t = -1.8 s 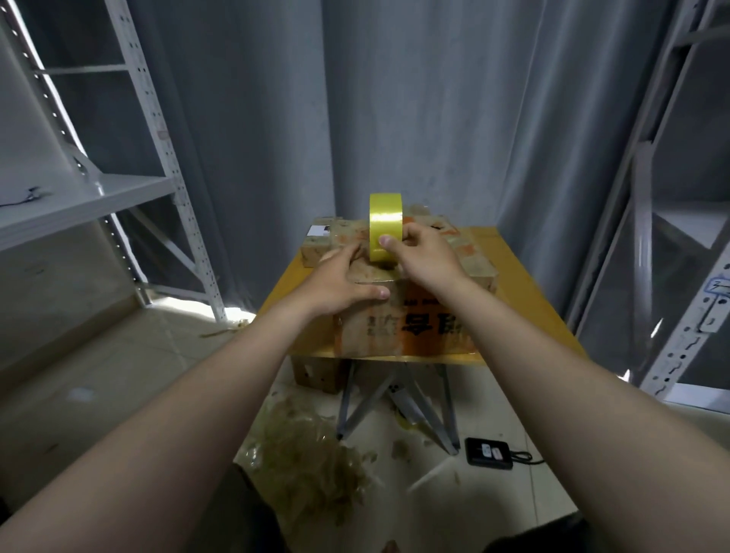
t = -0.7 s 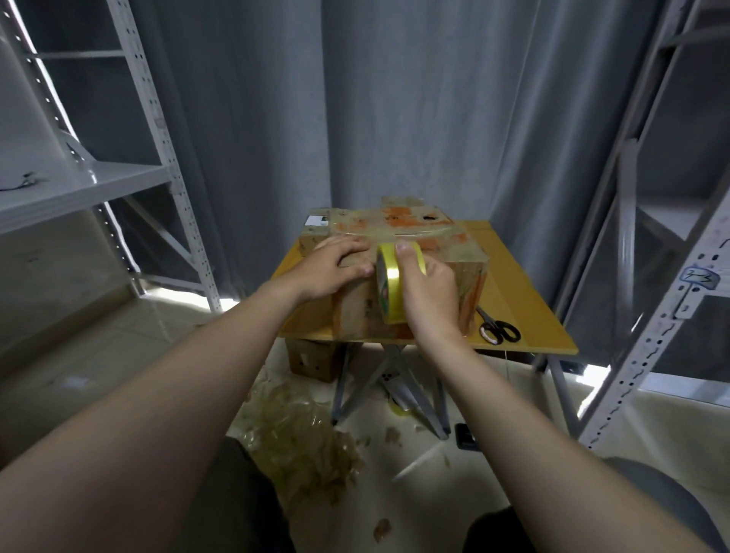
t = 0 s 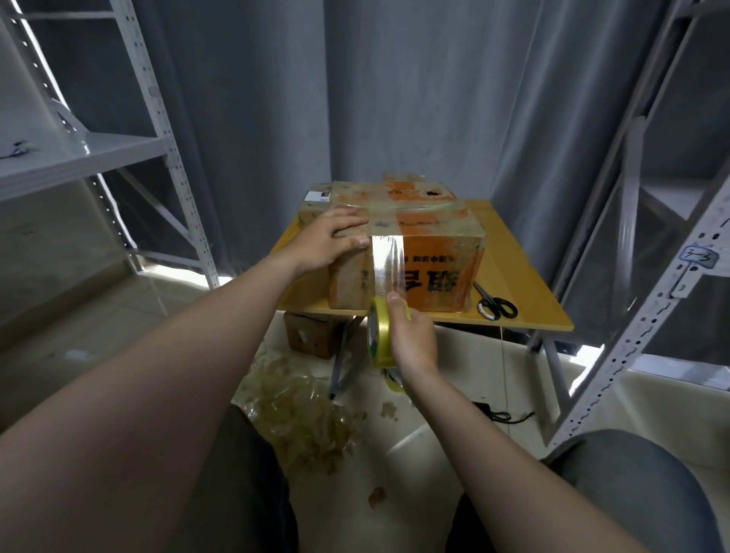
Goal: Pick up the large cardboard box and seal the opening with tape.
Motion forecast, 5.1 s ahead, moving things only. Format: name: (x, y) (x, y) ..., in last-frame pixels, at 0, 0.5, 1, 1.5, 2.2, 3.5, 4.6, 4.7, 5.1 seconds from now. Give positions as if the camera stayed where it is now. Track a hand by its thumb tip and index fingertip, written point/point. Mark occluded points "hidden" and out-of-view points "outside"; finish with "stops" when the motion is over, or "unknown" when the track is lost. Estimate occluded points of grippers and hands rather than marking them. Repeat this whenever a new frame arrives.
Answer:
yellow tape roll: (383, 332) (372, 326) (374, 327) (374, 330) (367, 329) (361, 350) (385, 362) stops
black-handled scissors: (492, 303) (492, 303) (486, 298) (493, 292) (438, 292) (416, 301) (494, 308) stops
left hand: (367, 240)/(366, 217) (352, 268)/(338, 276) (370, 293)/(377, 289) (376, 288)/(378, 292) (372, 283)/(377, 292) (372, 305)/(371, 311) (399, 320)/(402, 326) (395, 320)/(398, 327) (397, 300)/(401, 326)
right hand: (394, 291)/(378, 322) (371, 299)/(379, 326) (501, 293)/(497, 311) (492, 297)/(511, 317) (426, 307)/(434, 289) (413, 316)/(418, 306) (492, 266)/(502, 285) (490, 211)/(484, 231) (339, 213)/(351, 223)

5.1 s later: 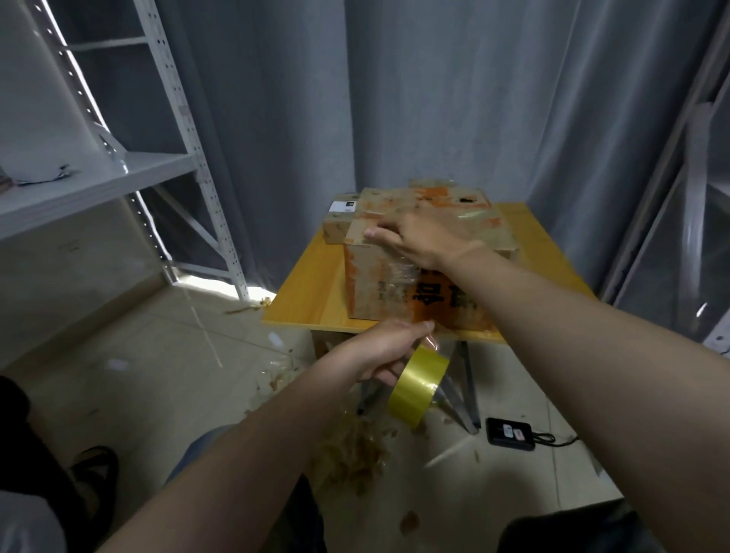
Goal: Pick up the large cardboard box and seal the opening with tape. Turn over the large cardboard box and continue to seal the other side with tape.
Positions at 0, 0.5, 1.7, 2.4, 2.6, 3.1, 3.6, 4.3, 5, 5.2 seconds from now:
large cardboard box with orange print: (429, 253) (429, 253) (421, 252) (429, 246) (429, 246) (429, 246) (429, 246) (428, 255) (439, 274) (437, 278)
yellow tape roll: (417, 385) (412, 388) (396, 337) (409, 325) (413, 329) (445, 323) (552, 194) (541, 262) stops
left hand: (429, 320)/(434, 348) (420, 322)/(430, 354) (397, 293)/(411, 292) (401, 261)/(419, 277) (410, 259)/(418, 280) (434, 266)/(438, 267) (485, 174)/(496, 159) (385, 219)/(372, 217) (373, 205)/(368, 190) (364, 193)/(365, 197)
right hand: (364, 228)/(378, 237) (383, 302)/(375, 229) (466, 262)/(477, 229) (418, 279)/(421, 277) (417, 277)/(418, 282) (442, 259)/(467, 232) (558, 184)/(602, 147) (504, 190)/(502, 190) (386, 224)/(395, 210) (384, 230)/(395, 213)

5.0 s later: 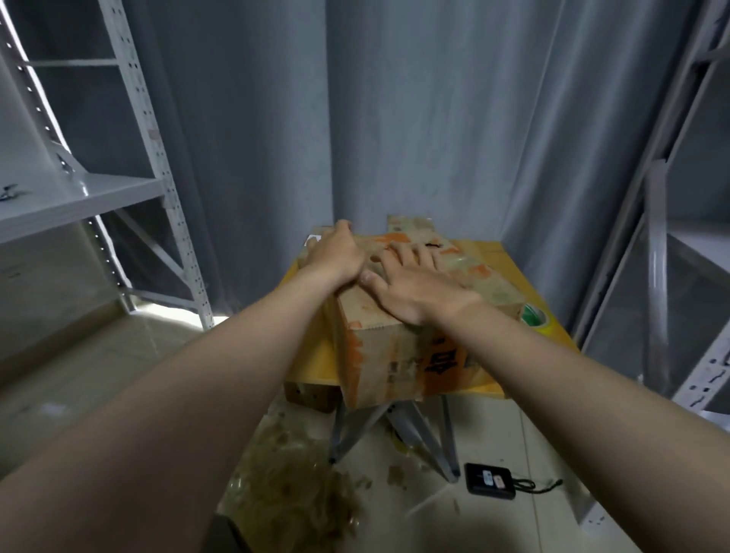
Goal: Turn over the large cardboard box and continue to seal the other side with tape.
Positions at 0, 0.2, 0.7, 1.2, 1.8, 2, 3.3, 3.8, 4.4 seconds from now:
large cardboard box with orange print: (420, 322) (417, 325) (410, 322) (402, 325) (409, 322) (416, 319) (406, 296) (403, 296) (398, 302)
left hand: (351, 247)/(346, 231) (342, 233)/(342, 236) (343, 226)/(341, 237) (337, 236)/(340, 234) (340, 238)/(326, 233) (336, 238)/(316, 236) (342, 203)/(323, 183) (329, 202)/(325, 213) (328, 218)/(324, 210)
right hand: (365, 270)/(375, 253) (363, 275)/(374, 256) (352, 248)/(364, 247) (357, 232)/(365, 239) (387, 221)/(410, 221) (424, 231)/(449, 231) (345, 202)/(367, 180) (352, 208)/(363, 198) (355, 205)/(359, 205)

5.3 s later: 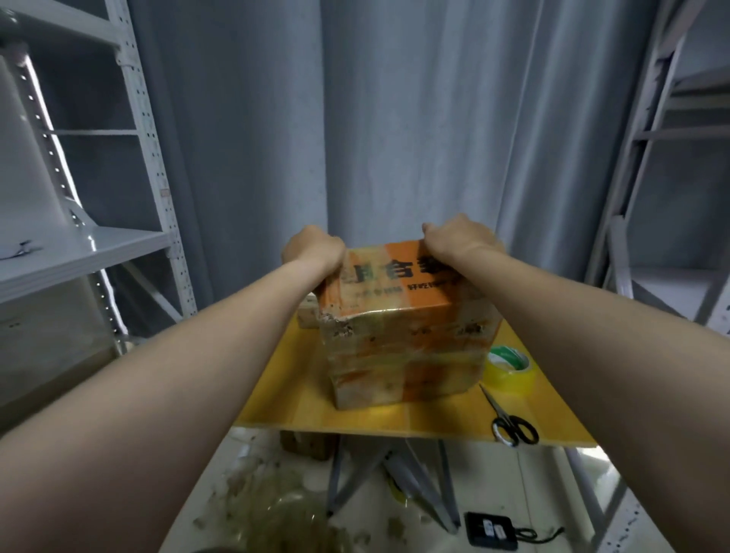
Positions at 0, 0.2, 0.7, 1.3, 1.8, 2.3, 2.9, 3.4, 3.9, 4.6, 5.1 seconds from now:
large cardboard box with orange print: (406, 319) (406, 308) (405, 382) (402, 374) (392, 378) (403, 378) (400, 316) (409, 354) (410, 358) (396, 354) (409, 351)
left hand: (329, 245)/(328, 256) (324, 245)/(331, 254) (334, 328)/(340, 343) (336, 303)/(338, 306) (338, 292)/(336, 297) (337, 288)/(331, 294) (316, 223)/(312, 213) (330, 266)/(331, 261) (342, 262)/(337, 250) (350, 252)/(335, 257) (346, 252)/(335, 265)
right hand: (429, 225)/(449, 238) (455, 233)/(474, 236) (382, 312)/(408, 297) (354, 311)/(371, 302) (361, 284)/(368, 290) (378, 274)/(406, 279) (440, 209)/(465, 215) (434, 244)/(462, 228) (359, 270)/(379, 253) (379, 254)/(382, 256) (399, 239)/(413, 241)

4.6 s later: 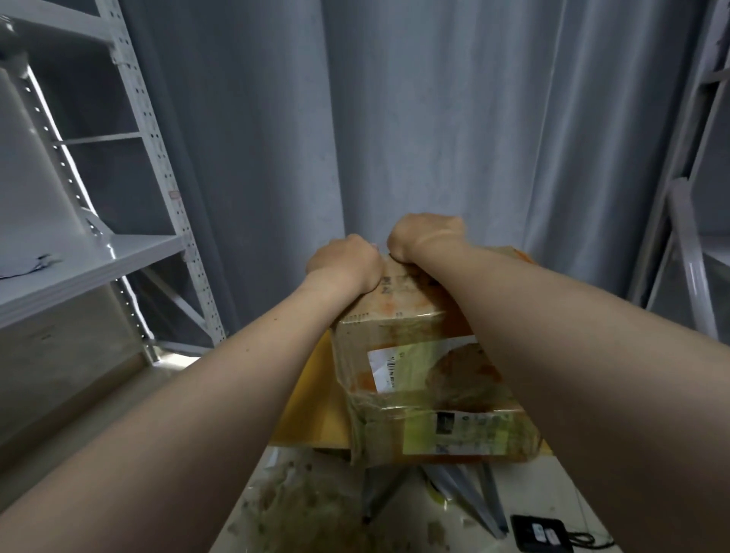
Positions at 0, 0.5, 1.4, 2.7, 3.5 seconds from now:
large cardboard box with orange print: (431, 359) (444, 354) (434, 370) (413, 367) (413, 367)
yellow tape roll: (574, 370) (574, 370) (574, 370) (556, 302) (482, 306)
left hand: (369, 243)/(353, 251) (365, 244)/(354, 260) (363, 360)/(374, 356) (511, 311)/(501, 322) (490, 285)/(494, 289)
right hand: (404, 244)/(406, 246) (426, 225)/(443, 225) (492, 357)/(509, 365) (547, 307)/(553, 312) (484, 255)/(484, 247)

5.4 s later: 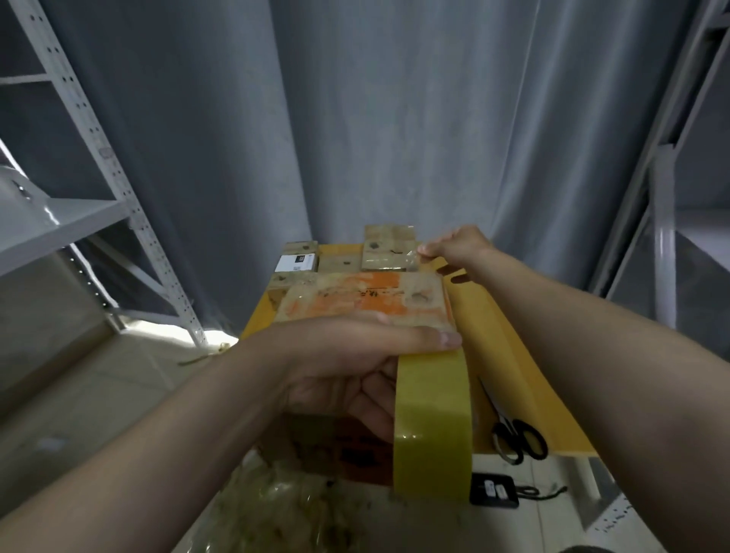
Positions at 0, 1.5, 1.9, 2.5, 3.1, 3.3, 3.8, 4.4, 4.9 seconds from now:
yellow tape roll: (432, 424) (426, 447) outside (399, 510) (398, 496) (395, 494) (394, 481) (401, 489) (401, 497)
black-handled scissors: (511, 430) (511, 430) (511, 430) (511, 430) (501, 423) (489, 380) (372, 296) (402, 286) (411, 340)
left hand: (462, 341)/(458, 383) (443, 354)/(440, 384) (438, 453)/(430, 480) (409, 420)/(427, 434) (407, 404)/(423, 423) (407, 402)/(423, 424) (410, 392)/(425, 414) (409, 413)/(412, 410) (407, 418)/(415, 425)
right hand: (415, 250)/(423, 256) (379, 295)/(405, 263) (382, 293)/(407, 263) (458, 287)/(458, 303) (512, 445)/(521, 434) (482, 394)/(517, 411) (378, 328)/(388, 345) (388, 328)/(406, 317) (419, 351)/(446, 345)

